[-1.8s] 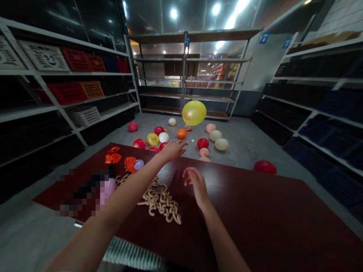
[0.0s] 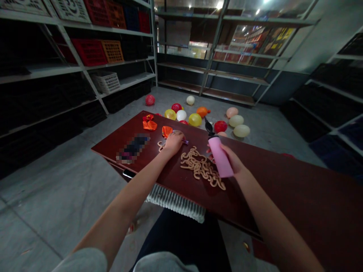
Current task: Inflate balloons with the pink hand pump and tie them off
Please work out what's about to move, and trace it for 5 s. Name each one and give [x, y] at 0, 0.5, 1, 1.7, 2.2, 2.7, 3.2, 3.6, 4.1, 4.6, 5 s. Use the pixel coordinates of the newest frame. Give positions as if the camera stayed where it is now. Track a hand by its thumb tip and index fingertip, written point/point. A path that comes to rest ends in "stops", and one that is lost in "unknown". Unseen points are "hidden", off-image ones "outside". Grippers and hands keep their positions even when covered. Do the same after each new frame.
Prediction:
pink hand pump: [219, 154] [235, 152] [236, 149] [228, 157] [225, 162] [225, 161] [228, 161] [230, 160] [226, 161] [221, 166] [213, 150]
light purple balloon: [184, 141] [215, 139] [216, 143] [190, 127] [187, 126] [194, 127] [195, 127] [192, 128] [198, 131] [177, 133] [153, 124]
left hand: [183, 141]/[185, 140] [213, 140]/[215, 139] [214, 138]/[213, 152] [191, 127]/[194, 123] [188, 124]/[191, 120] [197, 127]/[200, 123] [202, 127]/[204, 127] [198, 124]/[202, 129] [199, 126]/[206, 128] [190, 129]/[190, 128] [164, 115]/[175, 121]
right hand: [218, 145]/[209, 146] [234, 143]/[223, 142] [237, 141]/[225, 139] [224, 149]/[209, 148] [217, 153]/[205, 159] [218, 153]/[205, 158] [221, 152]/[207, 158] [222, 150]/[207, 154] [217, 152]/[206, 160] [210, 160]/[203, 157] [213, 162]/[212, 149]

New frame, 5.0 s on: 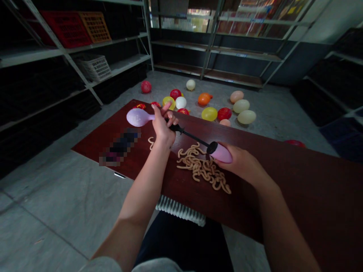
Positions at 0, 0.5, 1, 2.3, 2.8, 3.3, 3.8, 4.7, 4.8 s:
pink hand pump: [217, 150] [220, 149] [216, 150] [219, 150] [212, 144] [223, 143] [228, 144] [219, 142] [222, 141]
light purple balloon: [138, 117] [148, 124] [168, 124] [169, 123] [162, 120] [136, 122] [151, 120] [151, 121] [143, 117]
left hand: [154, 105]/[167, 112] [166, 111]/[173, 126] [188, 118]/[193, 133] [188, 117]/[189, 132] [180, 114]/[183, 125] [156, 110]/[160, 121] [170, 112]/[174, 127] [172, 110]/[177, 126] [166, 110]/[170, 124]
right hand: [216, 160]/[215, 143] [216, 155]/[224, 148] [212, 155]/[220, 151] [215, 154]/[223, 149] [209, 148]/[218, 138] [225, 146]/[231, 139] [224, 146]/[230, 141] [220, 144]/[225, 139] [223, 144]/[230, 139]

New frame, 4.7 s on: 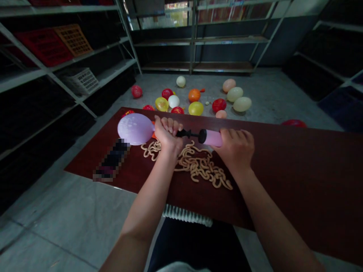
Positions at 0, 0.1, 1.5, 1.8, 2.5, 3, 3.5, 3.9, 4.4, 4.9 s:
pink hand pump: [211, 138] [214, 136] [233, 109] [233, 78] [255, 88] [231, 96] [258, 85] [282, 75] [233, 97] [250, 88]
light purple balloon: [136, 128] [127, 126] [148, 92] [66, 83] [121, 89] [123, 80] [61, 81] [88, 87] [142, 92] [61, 87]
left hand: [157, 113]/[165, 129] [151, 114]/[157, 127] [173, 72]/[189, 94] [107, 52]/[125, 82] [146, 63]/[152, 86] [156, 48]/[167, 85] [102, 44]/[119, 81] [116, 54]/[132, 84] [170, 69]/[174, 91] [109, 51]/[119, 83]
right hand: [214, 139]/[218, 133] [217, 138]/[224, 132] [236, 113]/[243, 107] [245, 83]/[248, 75] unknown

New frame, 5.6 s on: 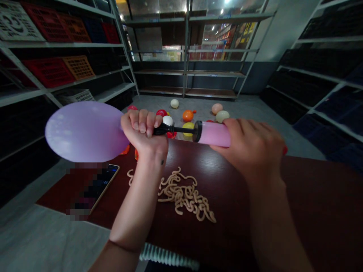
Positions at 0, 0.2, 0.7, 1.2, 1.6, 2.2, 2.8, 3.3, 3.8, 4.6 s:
pink hand pump: [213, 134] [202, 136] [209, 136] [216, 133] [214, 134] [198, 138] [217, 132] [211, 134] [199, 134] [210, 131]
light purple balloon: [86, 132] [113, 134] [97, 131] [35, 140] [77, 138] [112, 126] [32, 138] [91, 138] [77, 129] [10, 147]
left hand: [133, 105]/[136, 130] [150, 109]/[151, 131] [147, 112]/[144, 129] [92, 101]/[98, 130] [129, 107]/[135, 132] [152, 107]/[149, 127] [99, 104]/[103, 128] [133, 104]/[145, 132] [133, 104]/[137, 128] [60, 101]/[73, 131]
right hand: [213, 137]/[224, 130] [208, 139]/[215, 132] [210, 142]/[216, 132] [222, 139]/[230, 125] [213, 136]/[224, 130] [201, 146]/[206, 136] [215, 137]/[229, 123] [208, 138]/[223, 129] [200, 140]/[212, 132] [217, 139]/[223, 120]

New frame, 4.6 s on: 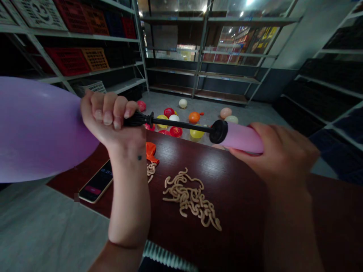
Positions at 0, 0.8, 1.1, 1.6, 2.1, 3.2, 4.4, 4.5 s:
pink hand pump: [236, 136] [215, 139] [222, 139] [238, 140] [229, 141] [237, 142] [214, 142] [215, 141]
light purple balloon: [41, 128] [112, 117] [105, 115] [51, 121] [103, 130] [55, 115] [106, 112] [96, 106]
left hand: [88, 88]/[98, 119] [159, 98]/[160, 124] [154, 97]/[161, 122] [111, 88]/[122, 117] [154, 94]/[157, 126] [110, 94]/[112, 120] [163, 97]/[163, 124] [157, 95]/[157, 123]
right hand: [236, 144]/[245, 126] [214, 146]/[227, 139] [215, 148]/[227, 135] [231, 150]/[245, 132] [223, 145]/[239, 136] [225, 151]/[241, 136] [209, 151]/[223, 141] [208, 151]/[222, 139]

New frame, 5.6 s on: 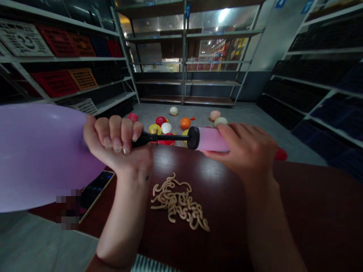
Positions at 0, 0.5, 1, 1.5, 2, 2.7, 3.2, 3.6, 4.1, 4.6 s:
pink hand pump: [210, 140] [195, 143] [189, 144] [200, 139] [194, 143] [198, 142] [204, 140] [194, 143] [192, 143] [198, 141]
light purple balloon: [43, 155] [60, 137] [16, 145] [5, 167] [91, 143] [29, 139] [54, 143] [88, 138] [78, 125] [48, 131]
left hand: [94, 114]/[108, 144] [137, 109]/[141, 137] [100, 112]/[101, 132] [74, 111]/[86, 138] [138, 113]/[141, 139] [106, 109]/[108, 132] [109, 108]/[115, 132] [142, 117]/[144, 137] [143, 110]/[142, 134] [113, 112]/[114, 131]
right hand: [202, 144]/[215, 131] [190, 149]/[201, 139] [191, 152]/[201, 140] [202, 146]/[212, 130] [193, 148]/[202, 136] [199, 149]/[207, 136] [203, 145]/[213, 132] [195, 146]/[201, 129] [188, 150]/[201, 139] [198, 146]/[208, 136]

